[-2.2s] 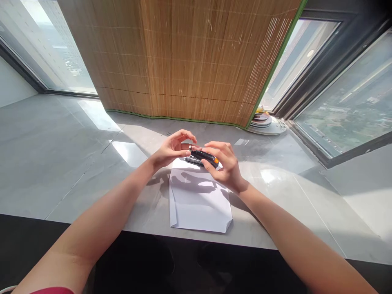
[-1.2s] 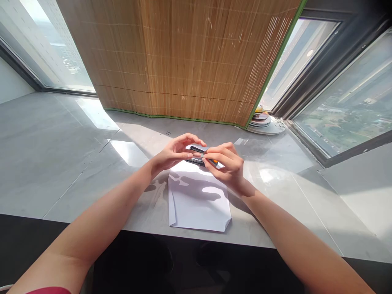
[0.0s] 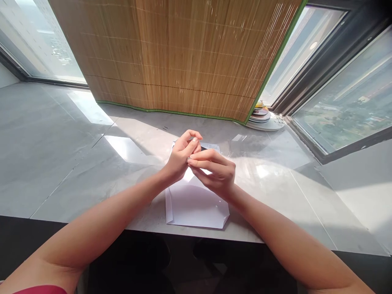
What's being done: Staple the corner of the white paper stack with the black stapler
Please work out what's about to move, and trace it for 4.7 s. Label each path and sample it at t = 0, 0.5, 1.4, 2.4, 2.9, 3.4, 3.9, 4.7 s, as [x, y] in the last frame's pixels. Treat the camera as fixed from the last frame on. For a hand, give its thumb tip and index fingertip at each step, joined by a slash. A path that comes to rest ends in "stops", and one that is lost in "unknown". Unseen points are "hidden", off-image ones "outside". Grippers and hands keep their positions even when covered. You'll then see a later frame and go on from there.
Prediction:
silver staple strip: hidden [183, 171] [246, 141] stops
short piece of staples: [165, 127] [165, 127] [165, 127] [164, 132] [176, 129] [183, 138] [185, 143] [183, 148]
left hand: [201, 137]/[200, 141] [204, 139]/[201, 143] [198, 134]/[195, 138] [160, 135]/[164, 137] [179, 129]/[178, 132] [185, 140]/[183, 138] [186, 145]/[185, 142] [185, 154]/[186, 149]
right hand: [191, 166]/[185, 168] [187, 175]/[179, 179] [248, 142]/[246, 141] [196, 158]/[197, 143] [199, 160]/[195, 150] stops

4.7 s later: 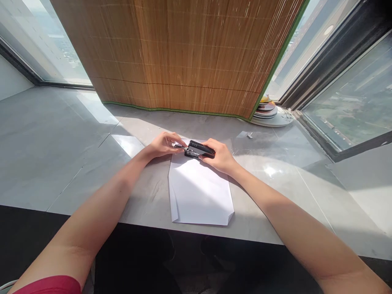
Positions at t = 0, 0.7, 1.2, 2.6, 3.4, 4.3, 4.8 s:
black stapler: [199, 150] [199, 150] [199, 150] [202, 151] [228, 136] [218, 141] [214, 141]
white paper stack: [200, 183] [200, 183] [200, 183] [200, 183] [199, 181] [192, 183] [192, 184]
left hand: [186, 152]/[187, 147] [187, 151]/[186, 147] [187, 153]/[186, 148] [193, 154]/[194, 143] [185, 139]/[183, 141] [183, 140]/[184, 141] [182, 140]/[182, 141]
right hand: [201, 158]/[198, 151] [201, 157]/[199, 151] [201, 157]/[198, 150] [201, 157]/[200, 149] [227, 140]/[229, 133] [217, 145]/[212, 136] [214, 144]/[208, 133]

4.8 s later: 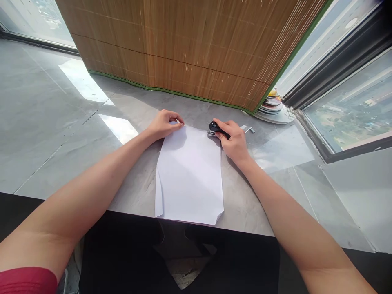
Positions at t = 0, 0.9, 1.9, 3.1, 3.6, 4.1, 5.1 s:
left hand: [182, 125]/[183, 126] [181, 126]/[182, 126] [180, 126]/[183, 127] [182, 126]/[182, 127] [181, 126]/[182, 127] [181, 126]/[182, 128] [193, 138]/[198, 135]
right hand: [217, 133]/[211, 120] [216, 133]/[211, 121] [217, 132]/[210, 124] [217, 133]/[207, 128] [219, 131]/[210, 124] [217, 132]/[208, 127] [220, 130]/[212, 120]

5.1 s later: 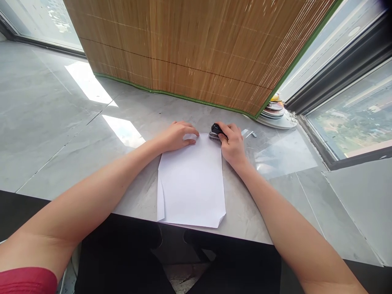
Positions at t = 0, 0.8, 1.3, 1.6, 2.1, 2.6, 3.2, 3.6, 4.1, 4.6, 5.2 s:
black stapler: [216, 131] [214, 133] [213, 133] [212, 134] [211, 134] [216, 131] [222, 129] [202, 143] [201, 147] [255, 154] [256, 157]
white paper stack: [192, 178] [192, 180] [191, 180] [191, 180] [191, 180] [188, 179] [190, 178] [191, 179] [193, 179] [247, 180] [249, 182]
left hand: [195, 141]/[199, 139] [197, 141]/[201, 140] [196, 141]/[200, 140] [196, 141]/[201, 140] [195, 140]/[200, 139] [194, 140]/[199, 139] [193, 140]/[197, 139] [186, 129]/[193, 130] [175, 119]/[180, 120] [170, 121]/[171, 122] [163, 122]/[160, 120]
right hand: [222, 133]/[214, 124] [220, 135]/[212, 126] [219, 135]/[210, 127] [214, 136]/[207, 132] [215, 137]/[207, 133] [223, 131]/[215, 121] [225, 136]/[223, 125] [203, 151]/[207, 143] [202, 157]/[205, 153] [255, 163]/[252, 153] [264, 148]/[265, 155]

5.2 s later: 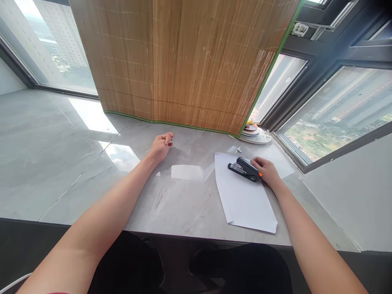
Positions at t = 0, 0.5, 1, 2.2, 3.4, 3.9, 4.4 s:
black stapler: [245, 170] [245, 170] [245, 170] [193, 160] [170, 161] stops
white paper stack: [243, 193] [243, 193] [243, 193] [183, 183] [164, 187] stops
left hand: [167, 147]/[164, 146] [169, 145]/[164, 145] [168, 147]/[166, 145] [140, 130]/[130, 136] [140, 130]/[133, 130] [141, 131]/[134, 130] [144, 132]/[138, 131]
right hand: [250, 161]/[251, 167] [248, 164]/[249, 167] [249, 160]/[245, 157] [194, 154]/[187, 147] [174, 155]/[166, 155] [231, 153]/[228, 153] [226, 154]/[221, 156]

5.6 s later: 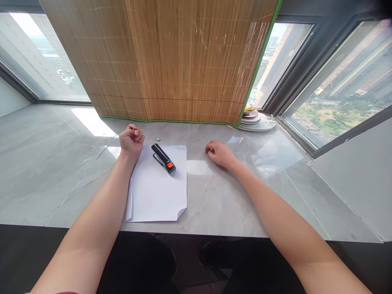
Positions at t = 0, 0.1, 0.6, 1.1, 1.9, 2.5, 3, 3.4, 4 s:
black stapler: [164, 158] [164, 158] [164, 158] [174, 160] [191, 157] [196, 155] stops
white paper stack: [159, 184] [159, 184] [158, 184] [172, 185] [195, 188] stops
left hand: [138, 131]/[132, 130] [139, 132]/[134, 129] [145, 136]/[144, 132] [146, 136]/[144, 132] [180, 152]/[182, 154] [182, 163]/[187, 153] [182, 166]/[187, 154] stops
right hand: [211, 151]/[206, 155] [206, 153]/[200, 157] [185, 176]/[177, 174] [194, 172]/[191, 176] [192, 165]/[190, 158] [197, 161]/[194, 154] [211, 156]/[202, 153] [207, 153]/[200, 152] [216, 153]/[218, 157]

